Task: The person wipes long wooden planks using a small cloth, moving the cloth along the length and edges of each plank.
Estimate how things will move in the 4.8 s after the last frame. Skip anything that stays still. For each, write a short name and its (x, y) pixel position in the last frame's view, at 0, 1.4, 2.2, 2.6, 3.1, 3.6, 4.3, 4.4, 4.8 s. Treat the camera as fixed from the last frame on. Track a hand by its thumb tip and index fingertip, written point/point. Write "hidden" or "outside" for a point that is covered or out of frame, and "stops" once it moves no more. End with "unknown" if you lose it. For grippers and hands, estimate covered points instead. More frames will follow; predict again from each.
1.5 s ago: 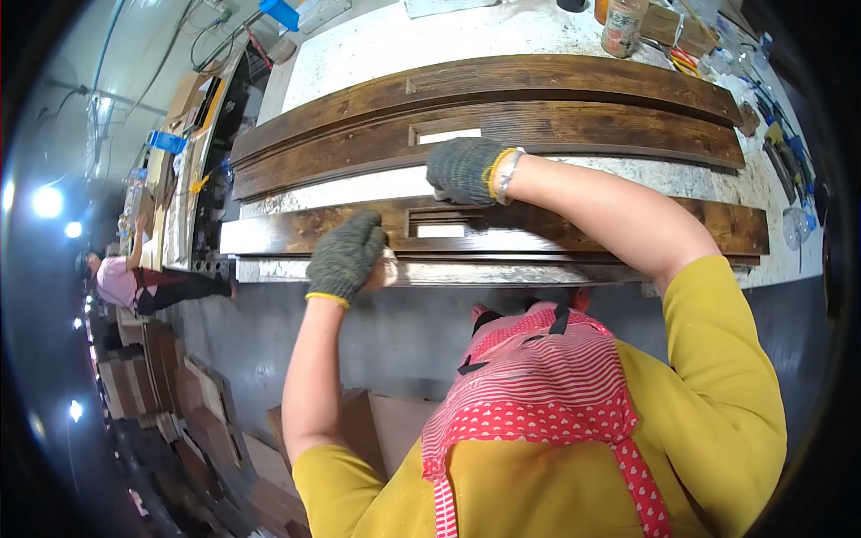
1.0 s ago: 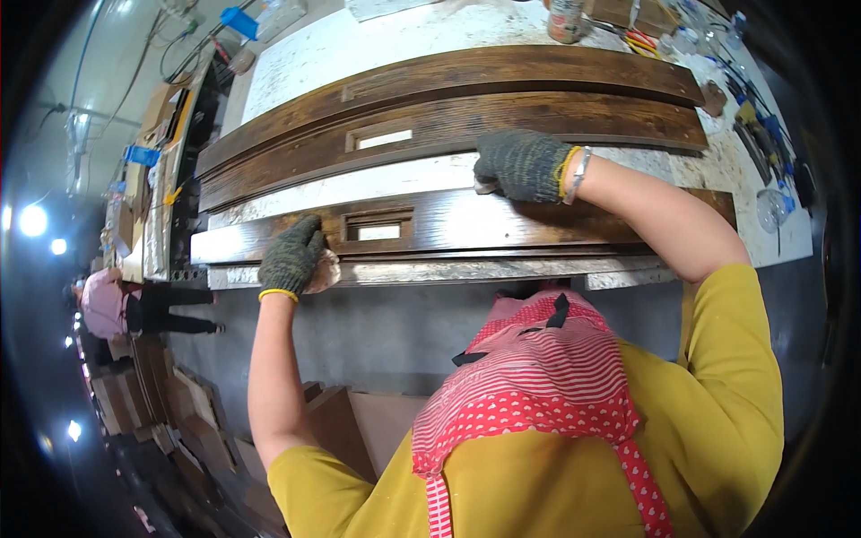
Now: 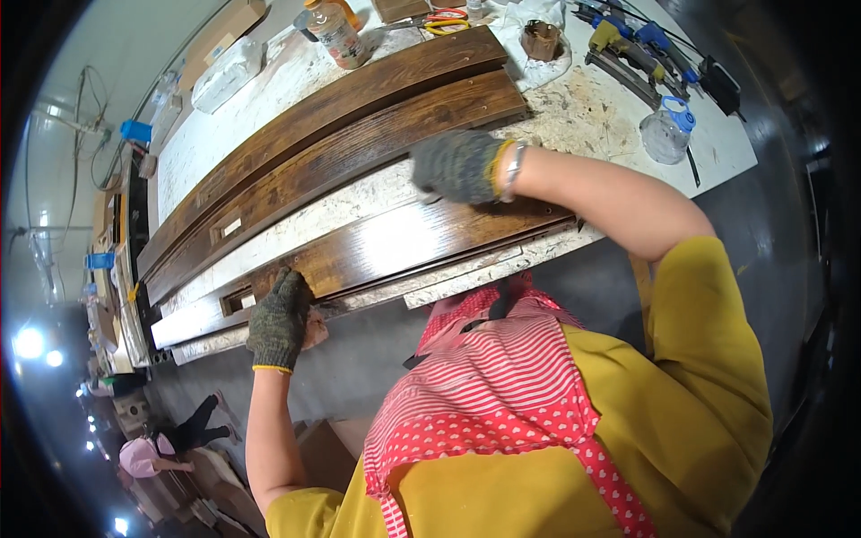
long dark wooden plank with rectangular slot: (370, 250) (436, 226) (285, 282) (267, 291) (309, 289) (306, 293) (313, 295) (313, 297) (317, 302)
small stained cloth: (312, 330) (425, 153) (338, 232) (166, 328) (196, 311) stops
small wooden block with white pad: (426, 195) (522, 237) (536, 154) (579, 132) (253, 242) (223, 288) (258, 270) (269, 263) (283, 256)
left hand: (303, 294)/(297, 283) (422, 148)/(410, 135) (353, 260)/(333, 234) (163, 330)/(168, 325) (203, 314)/(192, 316) stops
right hand: (433, 183)/(437, 180) (532, 245)/(520, 226) (555, 165)/(548, 150) (598, 144)/(594, 129) (259, 255)/(255, 240) (223, 284)/(220, 284) (266, 271)/(258, 274) (272, 263)/(262, 269) (290, 256)/(280, 260)

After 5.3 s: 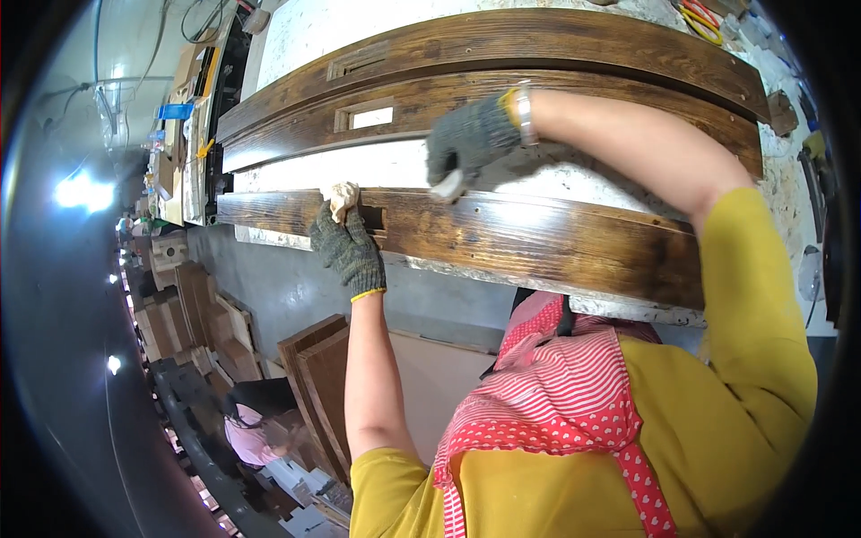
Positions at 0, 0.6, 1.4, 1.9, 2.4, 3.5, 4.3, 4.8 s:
long dark wooden plank with rectangular slot: (451, 231) (473, 236) (499, 245) (521, 247) (534, 239) (549, 229) (590, 239) (439, 217)
small stained cloth: (342, 196) (341, 194) (335, 195) (330, 196) (332, 194) (334, 190) (539, 216) (573, 227)
small wooden block with white pad: (447, 186) (502, 190) (553, 203) (613, 220) (690, 228) (785, 256) (735, 249) (771, 208)
left hand: (352, 207)/(330, 203) (350, 207)/(330, 200) (345, 206)/(326, 197) (342, 198)/(326, 194) (344, 200)/(323, 193) (345, 196)/(327, 186) (539, 238)/(526, 214) (576, 253)/(552, 213)
right hand: (471, 189)/(441, 190) (516, 193)/(490, 193) (566, 212)/(546, 203) (620, 225)/(603, 219) (691, 243)/(679, 231) (787, 264)/(779, 238) (733, 258)/(736, 235) (777, 232)/(779, 201)

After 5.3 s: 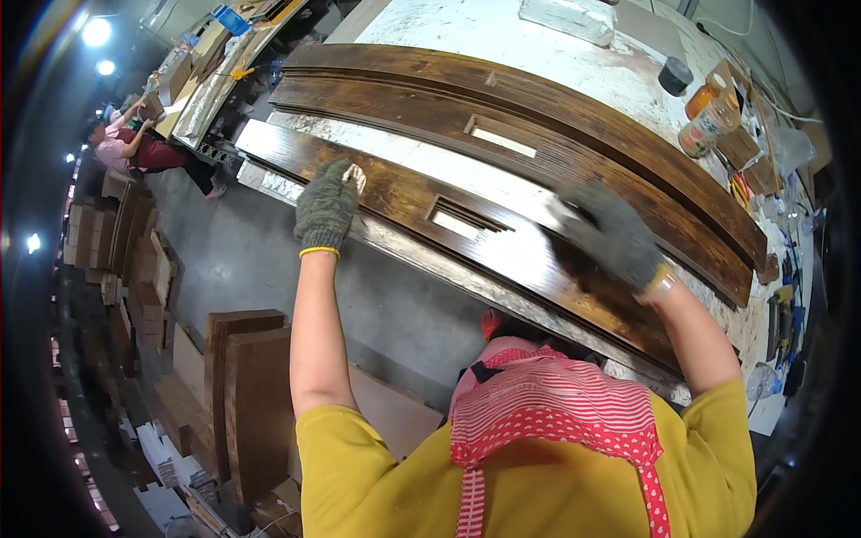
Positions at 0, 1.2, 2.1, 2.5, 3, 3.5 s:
long dark wooden plank with rectangular slot: (500, 246) (517, 247) (522, 248) (507, 244) (467, 215) (419, 199)
small stained cloth: (354, 178) (356, 184) (345, 144) (369, 161) (401, 184) (263, 140)
small wooden block with white pad: (562, 211) (649, 248) (695, 294) (697, 302) (700, 297) (720, 300)
left hand: (352, 176)/(344, 162) (351, 180)/(345, 168) (351, 143)/(345, 136) (459, 192)/(459, 178) (407, 178)/(399, 160) (264, 127)/(258, 129)
right hand: (562, 222)/(562, 195) (653, 263)/(657, 243) (703, 304)/(706, 289) (703, 314)/(706, 297) (709, 306)/(711, 291) (719, 308)/(727, 300)

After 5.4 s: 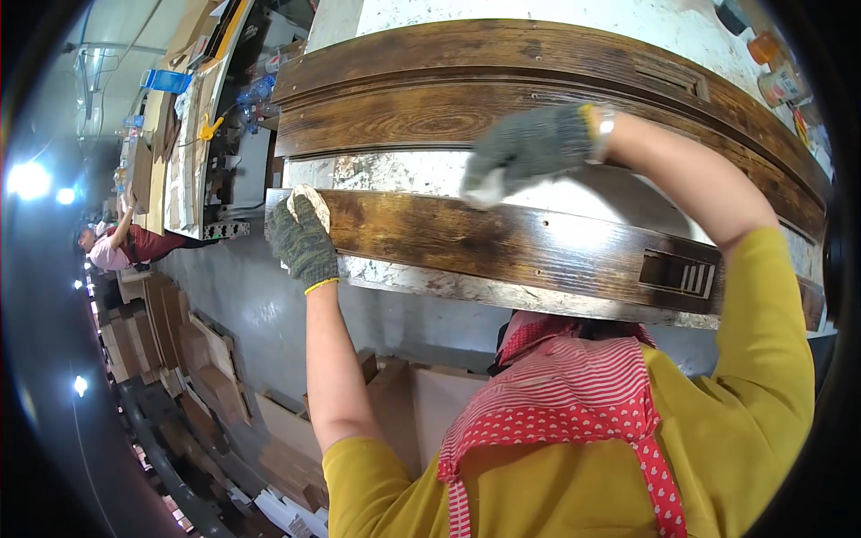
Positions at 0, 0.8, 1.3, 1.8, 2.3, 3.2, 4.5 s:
long dark wooden plank with rectangular slot: (545, 249) (579, 255) (585, 250) (704, 282) (740, 288) (726, 281) (716, 271)
small stained cloth: (311, 207) (307, 198) (320, 200) (504, 171) (649, 220) (674, 261) (706, 233)
small wooden block with white pad: (484, 191) (520, 174) (718, 181) (794, 259) (791, 249) (802, 271) (784, 233)
left hand: (305, 188)/(291, 191) (297, 188)/(286, 194) (312, 183)/(300, 185) (505, 161)/(515, 137) (645, 248)/(645, 217) (656, 262)/(678, 239) (710, 252)/(704, 221)
right hand: (478, 182)/(458, 181) (543, 187)/(521, 169) (721, 213)/(712, 173) (796, 275)/(796, 253) (795, 265)/(791, 237) (803, 294)/(805, 264) (781, 251)/(793, 228)

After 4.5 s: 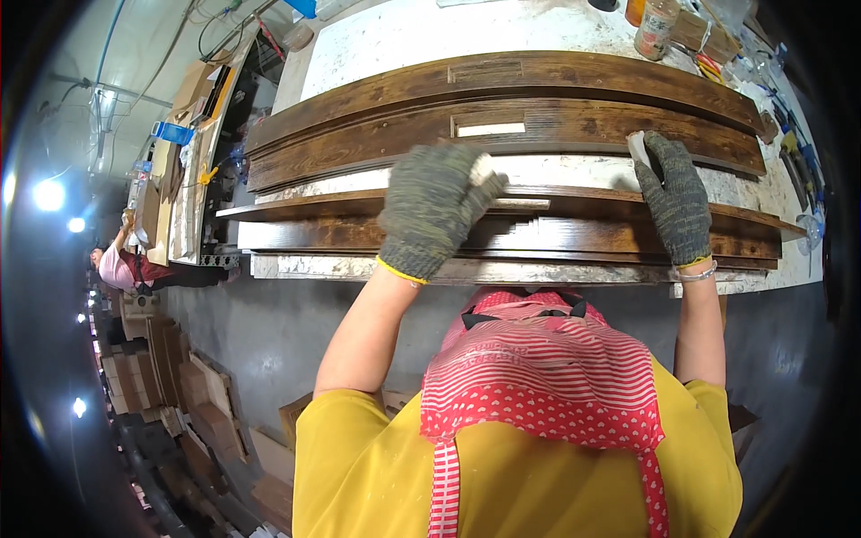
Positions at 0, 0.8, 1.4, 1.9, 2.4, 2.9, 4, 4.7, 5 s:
long dark wooden plank with rectangular slot: (531, 203) (477, 203) (460, 199) (461, 201) (466, 198) (500, 206) (563, 222) (644, 220) (658, 217)
small stained cloth: (480, 169) (298, 189) (345, 181) (256, 197) (332, 180) (458, 174) (479, 231) (432, 236) (430, 237)
small wooden block with white pad: (638, 147) (647, 151) (644, 147) (654, 151) (653, 149) (650, 156) (639, 192) (722, 191) (757, 197)
left hand: (492, 182)/(476, 162) (305, 189)/(295, 188) (348, 183)/(332, 181) (258, 198)/(248, 199) (334, 180)/(319, 182) (446, 198)/(446, 173) (485, 256)/(486, 183) (434, 256)/(443, 182) (440, 256)/(441, 187)
right hand: (641, 166)/(649, 138) (653, 167)/(657, 138) (652, 165)/(656, 136) (659, 168)/(662, 141) (661, 166)/(663, 139) (656, 172)/(660, 144) (638, 214)/(645, 189) (730, 208)/(717, 187) (765, 205)/(752, 195)

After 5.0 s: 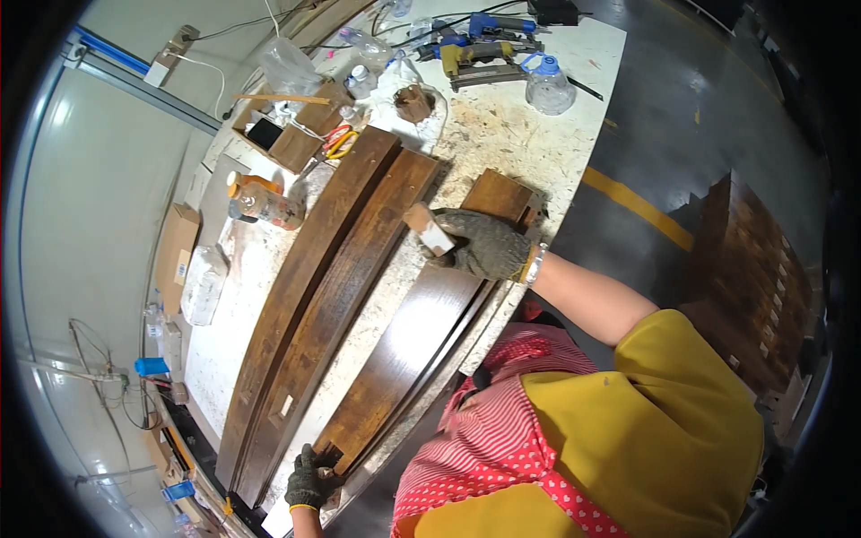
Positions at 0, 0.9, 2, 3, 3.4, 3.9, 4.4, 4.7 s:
long dark wooden plank with rectangular slot: (410, 330) (431, 302) stops
small stained cloth: (326, 477) hidden (385, 156) (396, 160) (397, 152) (402, 148) (382, 147) hidden
small wooden block with white pad: (428, 230) (492, 136) (413, 97) (417, 105) (417, 104) (416, 100) (421, 94) (397, 86)
left hand: (340, 482)/(305, 449) (372, 117)/(365, 125) (377, 126)/(380, 123) (377, 127)/(380, 132) (380, 124)/(383, 126) (381, 121)/(385, 125) (377, 106)/(370, 116) (386, 106)/(379, 114)
right hand: (441, 221)/(424, 233) (501, 127)/(492, 134) (423, 85)/(413, 90) (427, 90)/(416, 94) (425, 93)/(415, 96) (420, 93)/(413, 92) (430, 82)/(420, 87) (403, 87)/(401, 85)

